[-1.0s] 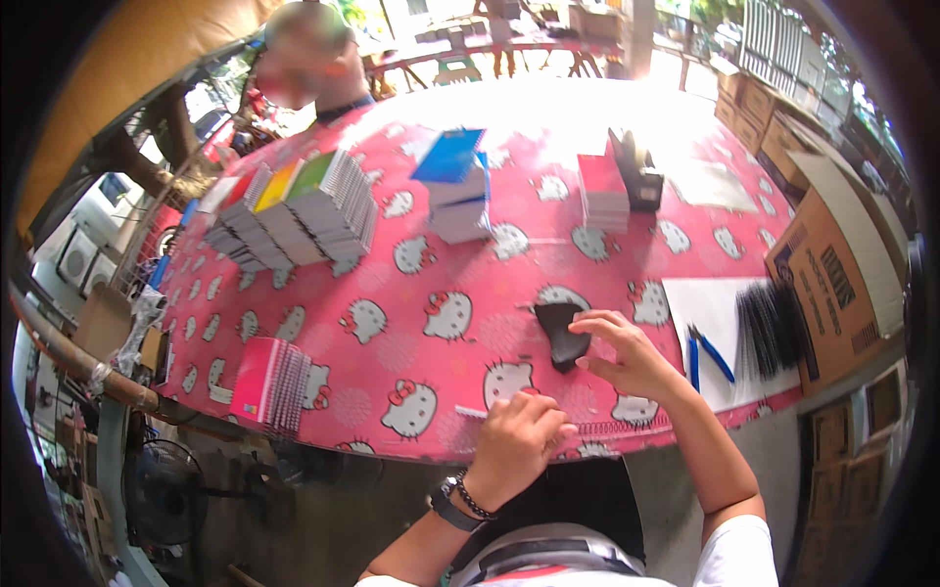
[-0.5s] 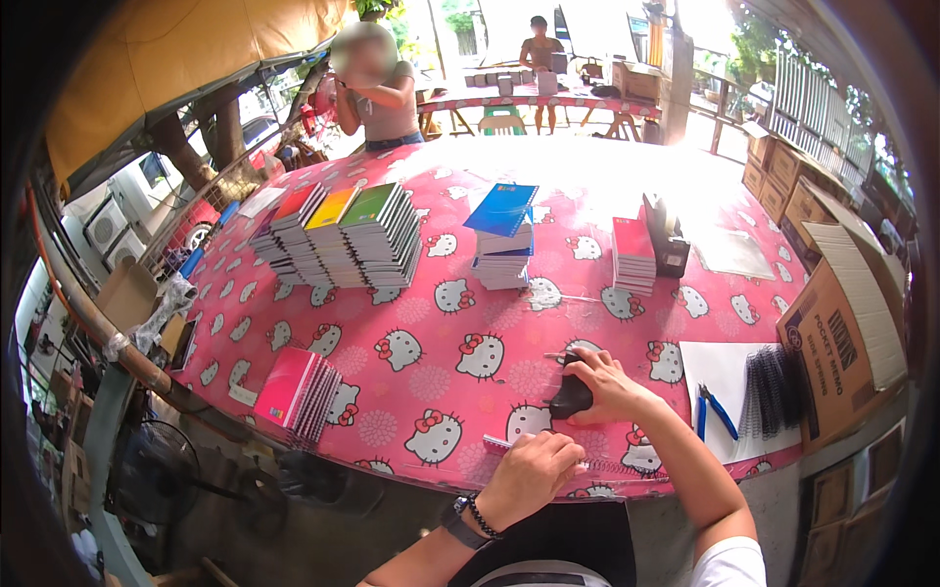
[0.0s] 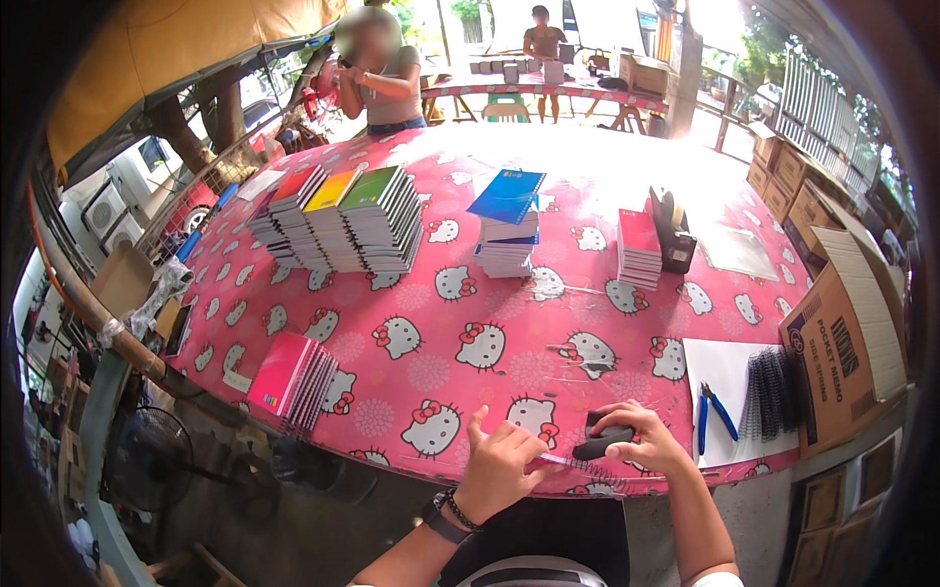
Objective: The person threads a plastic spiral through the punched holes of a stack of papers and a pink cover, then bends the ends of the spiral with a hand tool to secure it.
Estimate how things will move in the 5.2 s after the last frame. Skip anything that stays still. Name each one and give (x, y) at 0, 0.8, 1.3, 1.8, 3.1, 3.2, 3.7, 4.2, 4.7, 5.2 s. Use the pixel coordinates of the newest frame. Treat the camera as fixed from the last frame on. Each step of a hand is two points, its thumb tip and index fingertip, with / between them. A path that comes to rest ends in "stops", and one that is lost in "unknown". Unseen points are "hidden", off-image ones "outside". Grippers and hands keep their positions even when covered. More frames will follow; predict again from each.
black rubbery hand tool: (602, 437) (592, 434) (593, 406) (598, 409) (569, 420) (577, 419) (560, 414) (590, 386) (599, 380) (599, 380)
black plastic spiral coil: (599, 473) (605, 461) (599, 457) (597, 463) (590, 449) (594, 450) (585, 451) (594, 435) (565, 433) (572, 439)
left hand: (556, 468)/(542, 454) (556, 454)/(542, 440) (557, 453)/(546, 438) (548, 455)/(556, 437) (526, 442)/(509, 424) (527, 442)/(510, 426) (533, 446)/(515, 428) (534, 436)/(517, 419) (541, 437)/(527, 428) (537, 443)/(530, 430)
right hand: (614, 462)/(596, 441) (605, 440)/(580, 428) (586, 434)/(592, 399) (590, 439)/(600, 394) (593, 421)/(566, 420) (595, 416)/(565, 417) (577, 418)/(556, 412) (585, 402)/(595, 363) (559, 442)/(552, 424) (558, 446)/(563, 428)

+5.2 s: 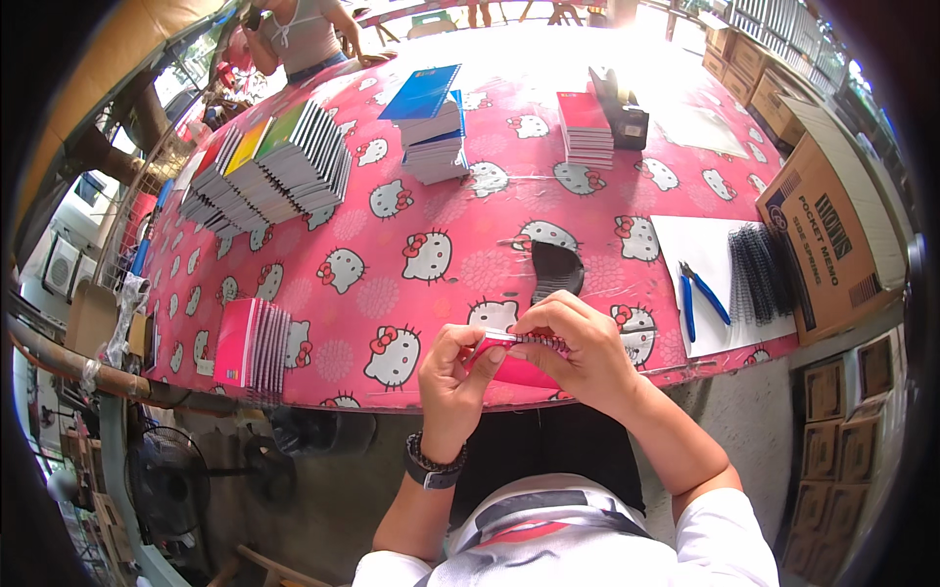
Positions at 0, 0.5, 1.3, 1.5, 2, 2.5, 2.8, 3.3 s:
black rubbery hand tool: (557, 270) (557, 270) (549, 282) (532, 282) (527, 301) (544, 282) stops
pink-covered punched notebook: (517, 362) (514, 356) (531, 361) (532, 363) (532, 364) (501, 354) (495, 366) (466, 367)
black plastic spiral coil: (538, 340) (526, 342) (556, 353) (554, 354) (554, 355) (522, 346) (520, 359) (474, 340)
left hand: (501, 351)/(490, 338) (503, 356)/(488, 344) (483, 359)/(481, 344) (484, 360)/(481, 344) (486, 363)/(483, 347) (498, 358)/(490, 339) (500, 365)/(489, 349) (431, 345)/(424, 340)
right hand: (522, 351)/(523, 329) (517, 348)/(507, 321) (563, 315)/(541, 269) (546, 303)/(533, 276) (541, 322)/(531, 290) (502, 366)/(501, 334) (495, 373)/(505, 348) (481, 371)/(477, 299)

